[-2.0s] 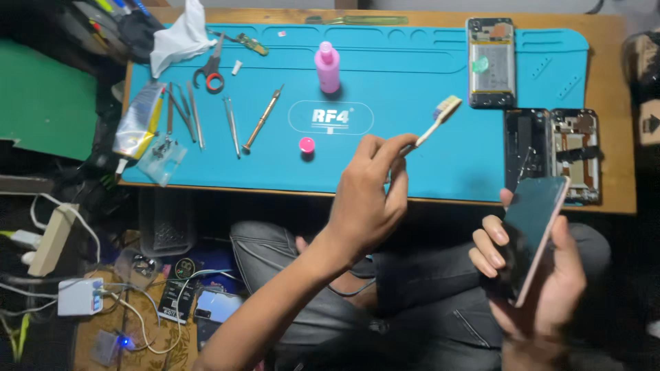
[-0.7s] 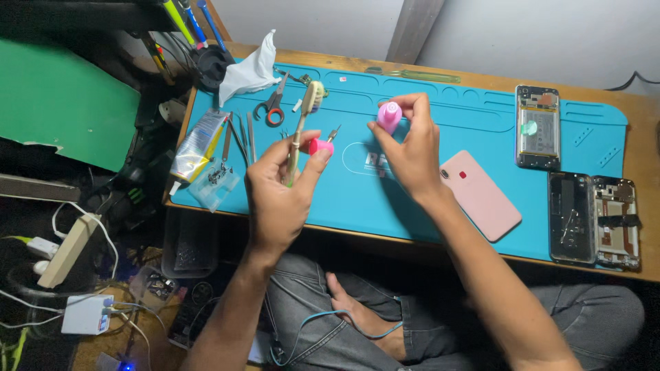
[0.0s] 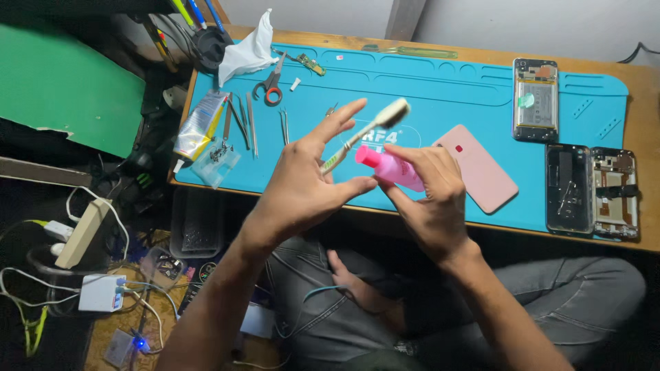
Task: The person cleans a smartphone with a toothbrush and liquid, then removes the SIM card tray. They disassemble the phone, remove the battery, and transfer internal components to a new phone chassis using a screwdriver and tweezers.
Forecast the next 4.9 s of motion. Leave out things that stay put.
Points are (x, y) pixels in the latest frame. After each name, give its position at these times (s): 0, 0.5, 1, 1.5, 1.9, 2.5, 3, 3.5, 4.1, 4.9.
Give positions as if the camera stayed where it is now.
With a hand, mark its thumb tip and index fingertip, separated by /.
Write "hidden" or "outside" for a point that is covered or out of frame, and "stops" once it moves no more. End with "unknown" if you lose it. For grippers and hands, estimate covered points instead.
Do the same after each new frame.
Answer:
green and white toothbrush: (361, 135) (386, 158) (404, 190) (314, 160) (320, 165) (315, 164) (385, 183) (392, 176) (351, 130) (346, 78)
pink phone with cracked screen: (477, 170) (477, 170) (477, 170) (477, 170) (477, 170) (477, 170) (471, 166) (473, 168) (496, 186) (509, 209)
pink plastic bottle: (400, 171) (415, 195) (399, 225) (335, 34) (302, 20) (302, 29) stops
pink bottle cap: (367, 157) (386, 183) (377, 194) (352, 12) outside outside stops
left hand: (374, 185)/(365, 102) (393, 209)/(393, 148) (395, 203)/(381, 206) (340, 176)/(328, 173) (346, 179)/(336, 175) (328, 178)/(326, 174) (385, 192)/(398, 189) (389, 192)/(399, 186) (344, 143)/(350, 124) (331, 88)/(340, 77)
right hand: (379, 175)/(386, 150) (391, 197)/(402, 169) (384, 229)/(377, 199) (327, 42)/(337, 12) (297, 19)/(299, 16) (431, 109)/(445, 81) (459, 183)/(491, 154) (457, 187)/(492, 151) (510, 166)/(469, 165) (552, 190)/(478, 174)

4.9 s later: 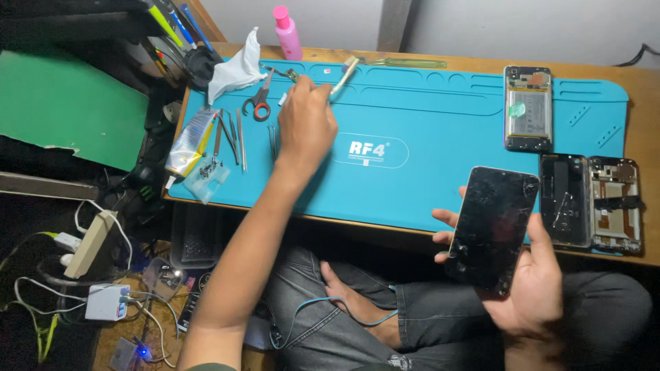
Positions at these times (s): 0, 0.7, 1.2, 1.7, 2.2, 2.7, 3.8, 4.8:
green and white toothbrush: (333, 93) (322, 105) stops
pink phone with cracked screen: (492, 230) (452, 244) (450, 246) (450, 257) (471, 265) (427, 183) (455, 276) (457, 270)
small white SIM ejector tool: (283, 99) (283, 99) (283, 99) (283, 99) (283, 99) (283, 99) (421, 250) (422, 246)
left hand: (319, 103)/(328, 92) (437, 267)/(450, 265) (401, 307)/(416, 268) (424, 303)/(428, 288) (403, 265)/(403, 254) (305, 124)/(306, 120) (429, 254)/(429, 250) (424, 252)/(424, 243)
right hand: (534, 211)/(462, 192) (481, 225)/(429, 226) (475, 250)/(450, 227) (460, 254)/(452, 211) (483, 260)/(459, 215) (423, 181)/(439, 145) (444, 286)/(479, 223) (435, 278)/(496, 219)

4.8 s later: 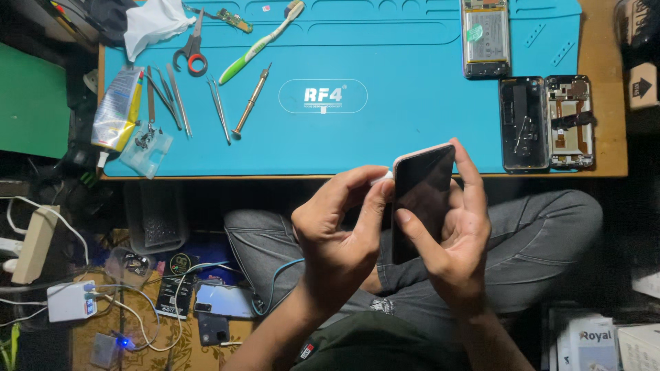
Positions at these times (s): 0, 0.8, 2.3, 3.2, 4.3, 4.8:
pink phone with cracked screen: (423, 201) (415, 187) (407, 192) (408, 139) (398, 148) (396, 142)
small white SIM ejector tool: (383, 178) (372, 160) (361, 175) hidden (283, 140) (283, 140)
left hand: (385, 184)/(384, 175) (378, 165)/(377, 157) (352, 178)/(366, 169) (301, 111)/(296, 87) (353, 140)/(358, 143) (353, 135)/(359, 125)
right hand: (402, 214)/(458, 144) (395, 200)/(445, 128) (383, 211)/(444, 145) (388, 141)/(433, 87) (369, 159)/(417, 96) (371, 154)/(410, 88)

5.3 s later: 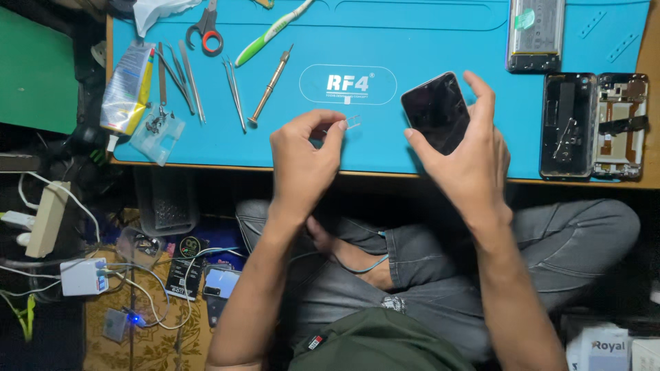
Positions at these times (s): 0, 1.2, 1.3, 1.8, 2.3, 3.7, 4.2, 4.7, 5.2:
pink phone with cracked screen: (442, 118) (434, 129) stops
SIM card tray: (352, 124) (338, 113) (341, 117) (330, 119) (329, 124) (346, 102) (339, 109) stops
SIM card: hidden hidden hidden hidden hidden hidden hidden (392, 200) (324, 166)
left hand: (339, 124)/(348, 121) (330, 123)/(325, 112) (329, 123)/(325, 115) (316, 121)/(319, 124) (321, 128)/(322, 127) (317, 115)/(312, 107) (373, 167)/(372, 160) (381, 191)/(402, 188) (393, 211)/(404, 201)
right hand: (410, 133)/(467, 78) outside (71, 363)/(54, 363) (338, 121)/(331, 114) (341, 125)/(337, 126) (358, 107)/(352, 104) (352, 113)/(346, 111) (352, 116)/(347, 115) (352, 119)/(347, 118)

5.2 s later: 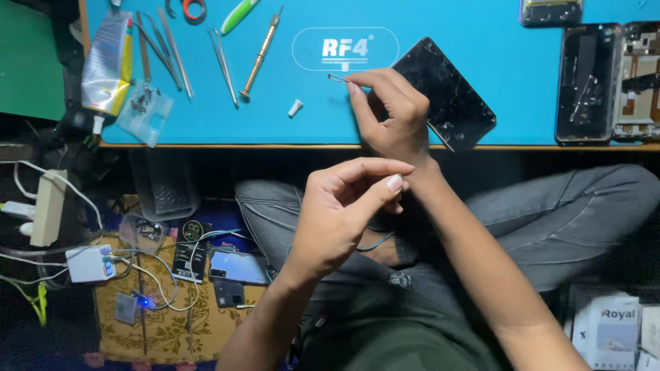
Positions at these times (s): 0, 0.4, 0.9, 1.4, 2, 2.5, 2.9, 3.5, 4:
pink phone with cracked screen: (445, 95) (445, 95) (445, 95) (445, 95) (438, 89) (456, 252) (453, 282) (457, 283) (458, 289)
SIM card tray: (338, 78) (330, 89) (329, 93) (330, 74) (337, 84) stops
SIM card: (325, 138) (272, 114) (213, 86) stops
left hand: (401, 181)/(412, 170) (280, 116)/(279, 108) (268, 103)/(261, 90) (332, 82)/(325, 62) (348, 150)/(348, 138) (422, 214)/(421, 177) (406, 247)/(421, 231) (398, 253)/(418, 232) (399, 255)/(416, 243)
right hand: (353, 84)/(347, 83) (344, 89)/(336, 86) (340, 89)/(333, 86) (403, 91)/(397, 76) (424, 119)/(461, 66) (467, 250)/(404, 191) (460, 284)/(403, 202) (458, 284)/(402, 205) (464, 287)/(399, 203)

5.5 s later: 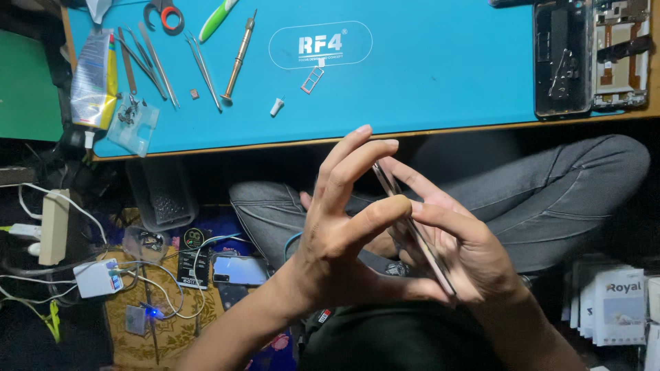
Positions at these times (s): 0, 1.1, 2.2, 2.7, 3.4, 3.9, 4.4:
pink phone with cracked screen: (415, 232) (376, 135) (381, 117) (396, 123) (368, 154) (358, 116) (366, 104)
backless phone with green-stickered battery: outside outside outside (549, 81) (473, 171) (496, 167) (468, 181)
left hand: (446, 300)/(413, 210) (372, 179)/(359, 142) (375, 157)/(362, 122) (383, 170)/(374, 129) (354, 206)/(347, 163) (350, 164)/(337, 132) (359, 136)/(347, 112)
right hand: (412, 207)/(385, 160) (429, 88)/(427, 51) outside (586, 91)/(505, 63) (493, 157)/(422, 158) (521, 147)/(439, 144) (466, 204)/(489, 153)

